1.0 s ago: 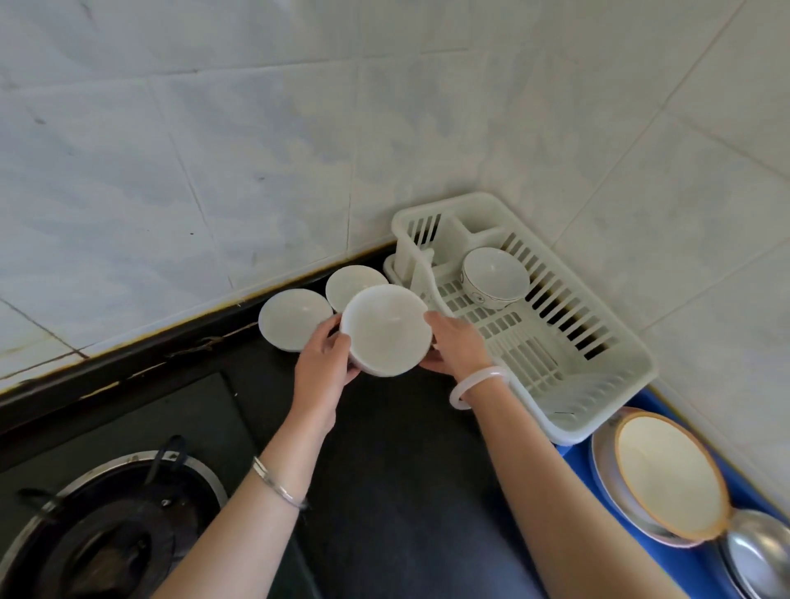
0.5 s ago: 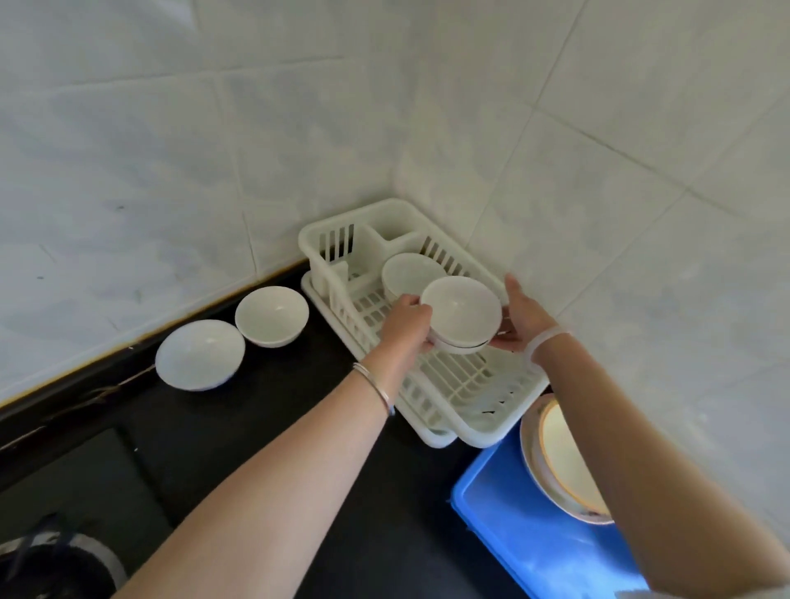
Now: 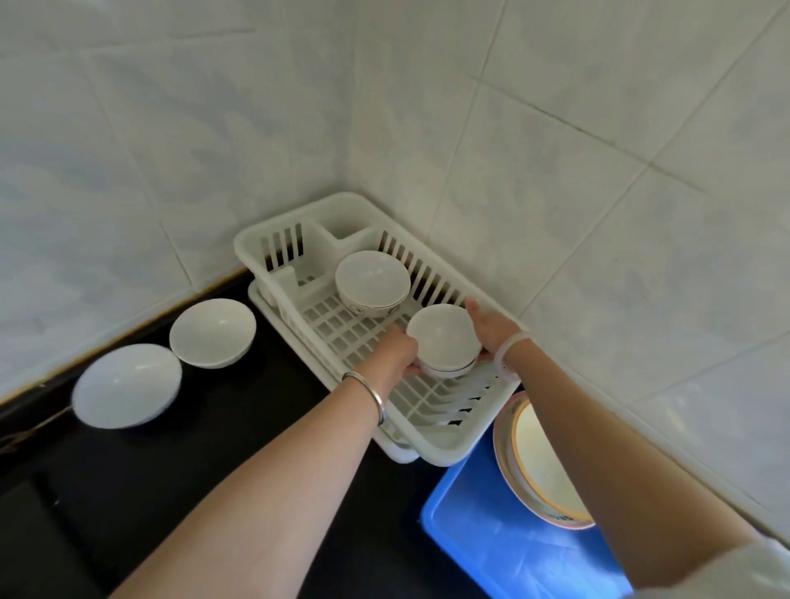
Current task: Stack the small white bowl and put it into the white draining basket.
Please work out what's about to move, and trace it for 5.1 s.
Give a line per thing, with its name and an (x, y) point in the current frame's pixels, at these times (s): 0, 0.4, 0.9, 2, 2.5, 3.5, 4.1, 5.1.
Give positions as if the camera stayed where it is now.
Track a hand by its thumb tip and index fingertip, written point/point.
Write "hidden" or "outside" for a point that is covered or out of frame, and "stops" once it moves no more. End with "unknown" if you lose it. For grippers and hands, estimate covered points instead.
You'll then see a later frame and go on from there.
small white bowl: (212, 333) (212, 333) (212, 333) (215, 331) (164, 328) (137, 377) (281, 282) (372, 338)
shallow bluish-white bowl: (127, 385) (127, 385) (127, 385) (131, 384) (135, 385) (143, 390) (291, 296) (373, 347)
left hand: (413, 349)/(412, 336) (418, 354)/(420, 337) (416, 341)/(420, 340) (100, 418)/(69, 399) (99, 414)/(87, 400) (80, 403)/(86, 392) (225, 290)/(236, 277) (350, 330)/(356, 324)
right hand: (466, 291)/(462, 328) (470, 317)/(479, 342) (481, 317)/(477, 333) (244, 348)/(241, 351) (206, 332)/(198, 328) (175, 374)/(172, 369) (323, 287)/(325, 294) (393, 364)/(391, 363)

